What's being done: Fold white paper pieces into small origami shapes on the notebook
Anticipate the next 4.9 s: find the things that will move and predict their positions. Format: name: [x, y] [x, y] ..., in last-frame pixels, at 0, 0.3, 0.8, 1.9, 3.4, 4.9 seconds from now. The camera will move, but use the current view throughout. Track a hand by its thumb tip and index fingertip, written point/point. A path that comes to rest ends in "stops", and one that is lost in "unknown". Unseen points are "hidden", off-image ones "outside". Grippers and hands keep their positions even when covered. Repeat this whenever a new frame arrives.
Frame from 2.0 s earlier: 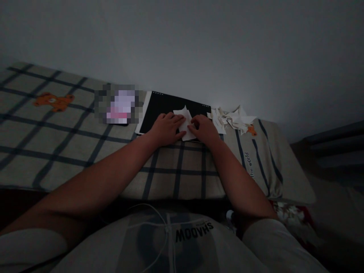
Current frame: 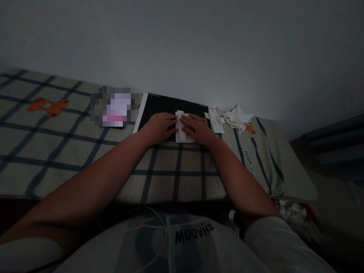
right hand: [184, 129]/[179, 119] [183, 129]/[180, 118] [181, 129]/[178, 121] [179, 130]/[177, 120] [183, 126]/[181, 123] [184, 116]/[183, 119]

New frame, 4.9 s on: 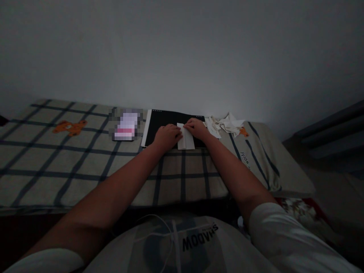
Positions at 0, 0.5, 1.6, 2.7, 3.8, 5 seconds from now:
right hand: [185, 126]/[183, 128] [185, 125]/[183, 126] [183, 129]/[182, 129] [181, 136]/[182, 128] [184, 131]/[182, 129] [185, 147]/[181, 135]

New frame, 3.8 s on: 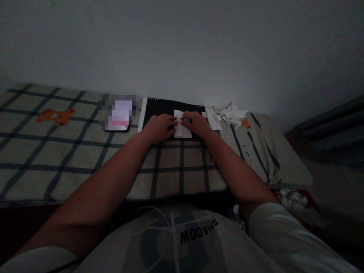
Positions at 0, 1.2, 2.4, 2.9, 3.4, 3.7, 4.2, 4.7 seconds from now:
white paper piece: [182, 124] [181, 125] [182, 125] [181, 125] [180, 124] [178, 125] [185, 118] [180, 135]
left hand: [175, 130]/[179, 124] [176, 131]/[178, 123] [176, 131]/[179, 123] [177, 132]/[179, 123] [176, 132]/[178, 122] [175, 127]/[175, 123] [174, 118]/[175, 119] [179, 124]/[179, 128]
right hand: [183, 122]/[181, 120] [184, 139]/[180, 126] unknown

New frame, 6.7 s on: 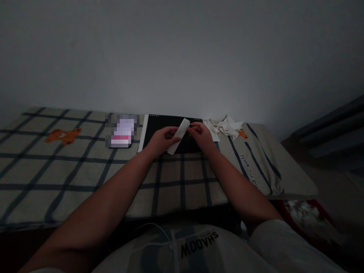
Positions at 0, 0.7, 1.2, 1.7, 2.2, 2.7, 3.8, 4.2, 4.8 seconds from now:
white paper piece: [179, 136] [181, 140] [182, 141] [181, 141] [180, 142] stops
left hand: [181, 139]/[179, 130] [185, 145]/[180, 136] [185, 141]/[182, 137] [184, 139]/[180, 139] [184, 140]/[179, 139] [182, 138]/[180, 140] stops
right hand: [188, 129]/[190, 126] [184, 133]/[186, 131] stops

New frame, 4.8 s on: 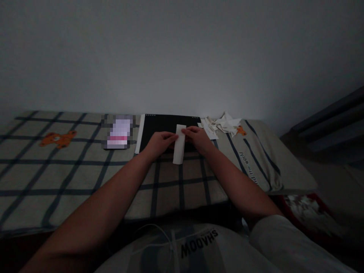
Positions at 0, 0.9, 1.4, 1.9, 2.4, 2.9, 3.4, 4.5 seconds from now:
white paper piece: [179, 144] [179, 146] [178, 142] [179, 137] [179, 136] [179, 136] [178, 134] [178, 130]

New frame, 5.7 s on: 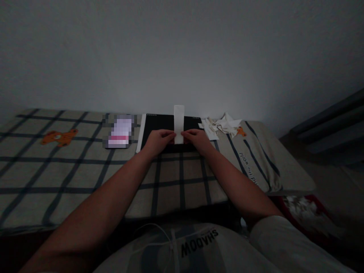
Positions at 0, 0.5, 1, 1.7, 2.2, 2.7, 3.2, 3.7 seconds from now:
left hand: [177, 135]/[176, 134] [177, 136]/[176, 135] [175, 133]/[174, 133] [176, 137]/[175, 137] [179, 134]/[178, 135] [181, 136]/[180, 130] [176, 133]/[172, 132] [173, 128]/[171, 129]

